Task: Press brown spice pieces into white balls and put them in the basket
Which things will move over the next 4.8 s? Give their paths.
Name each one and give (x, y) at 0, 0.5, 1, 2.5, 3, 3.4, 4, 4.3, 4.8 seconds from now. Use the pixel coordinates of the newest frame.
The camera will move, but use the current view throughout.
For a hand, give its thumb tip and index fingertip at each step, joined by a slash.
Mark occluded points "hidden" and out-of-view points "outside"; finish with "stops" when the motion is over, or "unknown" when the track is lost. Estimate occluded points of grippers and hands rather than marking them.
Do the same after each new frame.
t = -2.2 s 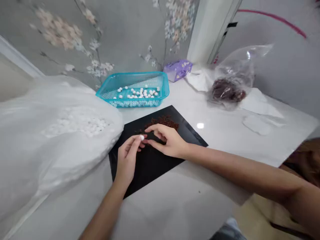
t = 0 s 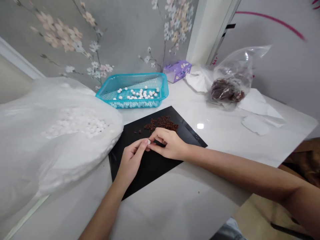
small white ball: hidden hidden hidden (133, 134) (133, 134) (134, 134) (136, 134) (137, 134) (139, 134)
left hand: (148, 141)/(152, 143) (132, 137)/(139, 136) (131, 139)/(136, 141) (133, 135)/(131, 132) (134, 134)/(133, 132) (136, 134)/(134, 132) (137, 135)/(135, 132) (139, 136)/(135, 132) (140, 136)/(138, 132)
right hand: (149, 146)/(152, 145) (140, 89)/(137, 76) (98, 123)/(99, 124) (143, 129)/(142, 131) (146, 129)/(146, 130) (145, 127)/(146, 129) (144, 130)/(143, 130) (144, 131)/(143, 130) (144, 134)/(142, 133)

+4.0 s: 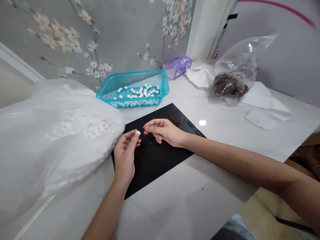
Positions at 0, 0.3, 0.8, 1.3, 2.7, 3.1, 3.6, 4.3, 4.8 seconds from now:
small white ball: (138, 133) (139, 133) (141, 133) (141, 134) (144, 136) (143, 135) (143, 136) (143, 137) (146, 111)
left hand: (139, 134)/(137, 131) (141, 135)/(137, 131) (142, 135)/(139, 131) (143, 136)/(140, 132) (145, 138)/(141, 135) (141, 136)/(140, 134) (141, 135)/(141, 138) (141, 136)/(142, 138) (125, 132)/(130, 130)
right hand: (145, 129)/(145, 128) (146, 129)/(144, 129) (145, 133)/(144, 131) (145, 132)/(145, 132) (145, 135)/(146, 134) (144, 131)/(146, 134) (143, 140)/(145, 135) (144, 141)/(142, 135) (148, 112)/(147, 107)

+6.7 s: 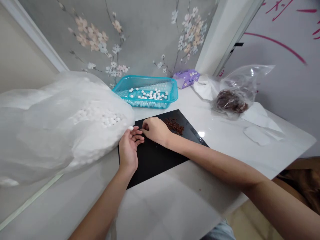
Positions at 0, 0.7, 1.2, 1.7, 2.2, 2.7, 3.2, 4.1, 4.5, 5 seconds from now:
small white ball: (131, 128) (142, 132) (144, 134) (144, 134) (144, 134) (145, 135) (146, 134) (145, 134) (146, 134) (148, 136)
left hand: (131, 129)/(137, 129) (140, 130)/(142, 139) (143, 133)/(143, 142) (143, 133)/(142, 142) (144, 133)/(143, 142) (145, 133)/(143, 142) (144, 133)/(143, 143) (143, 132)/(143, 142) (144, 132)/(144, 142) (147, 134)/(146, 144)
right hand: (144, 130)/(144, 131) (151, 127)/(151, 130) (151, 130)/(150, 132) (150, 131)/(149, 133) (149, 132)/(150, 134) (149, 132)/(150, 134) (149, 135)/(152, 133) (146, 135)/(152, 135) (148, 134)/(153, 135) (148, 137)/(158, 135)

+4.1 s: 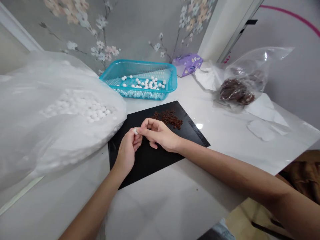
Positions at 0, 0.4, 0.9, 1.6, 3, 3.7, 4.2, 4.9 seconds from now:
small white ball: hidden hidden hidden hidden hidden hidden (127, 128) (142, 129)
left hand: (135, 128)/(135, 140) (136, 128)/(136, 140) (139, 130)/(138, 141) (139, 131)/(138, 140) (133, 127)/(139, 136) (135, 131)/(142, 137) (123, 128)/(133, 130) (146, 130)/(141, 128)
right hand: (137, 133)/(144, 132) (139, 131)/(145, 132) (139, 135)/(151, 132) (146, 126)/(148, 126) (138, 131)/(135, 127) (103, 110)/(106, 111) (129, 131)/(123, 127) (171, 115)/(168, 118)

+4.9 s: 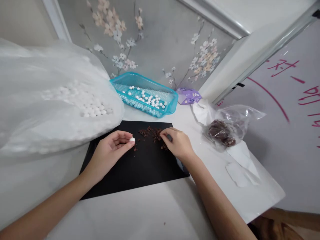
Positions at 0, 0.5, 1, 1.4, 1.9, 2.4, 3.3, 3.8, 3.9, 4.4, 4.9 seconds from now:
small white ball: (133, 140) (138, 143) (141, 147) (141, 148) (141, 148) (141, 147) (141, 148) (140, 147) (141, 147) (164, 96) hidden
brown spice piece: hidden (157, 133) (144, 142) (143, 144) (142, 145) hidden hidden hidden hidden hidden hidden
left hand: (136, 142)/(132, 138) (140, 145)/(137, 141) (142, 149)/(137, 142) (141, 149)/(135, 142) (141, 149)/(133, 144) (140, 148)/(129, 148) (140, 147)/(123, 150) (139, 147)/(123, 149) (139, 147)/(121, 150) (134, 141)/(130, 141) (133, 143)/(132, 136)
right hand: (163, 135)/(160, 137) (158, 133)/(157, 135) (149, 145)/(146, 146) (148, 146)/(144, 147) (146, 149)/(143, 148) (141, 153)/(142, 148) (141, 152)/(142, 150) (140, 153)/(144, 140) (140, 153)/(143, 146) (164, 96)/(166, 95) (102, 112)/(104, 112)

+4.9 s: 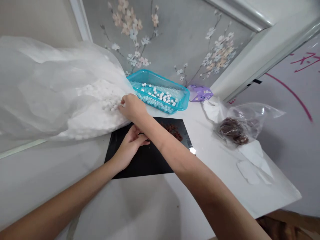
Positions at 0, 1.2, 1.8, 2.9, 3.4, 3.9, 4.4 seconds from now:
small white ball: hidden (149, 130) (149, 130) (153, 134) (153, 133) (154, 134) (155, 136)
left hand: (150, 134)/(148, 128) (151, 130)/(149, 128) (151, 129)/(149, 129) (154, 134)/(154, 132) (153, 132)/(153, 132) (154, 134)/(154, 133) (154, 137)/(155, 137)
right hand: (120, 106)/(122, 106) (156, 133)/(154, 134) (154, 133)/(152, 133) (159, 133)/(155, 131) (155, 137)/(155, 131) (155, 138)/(155, 135) (156, 139)/(156, 139)

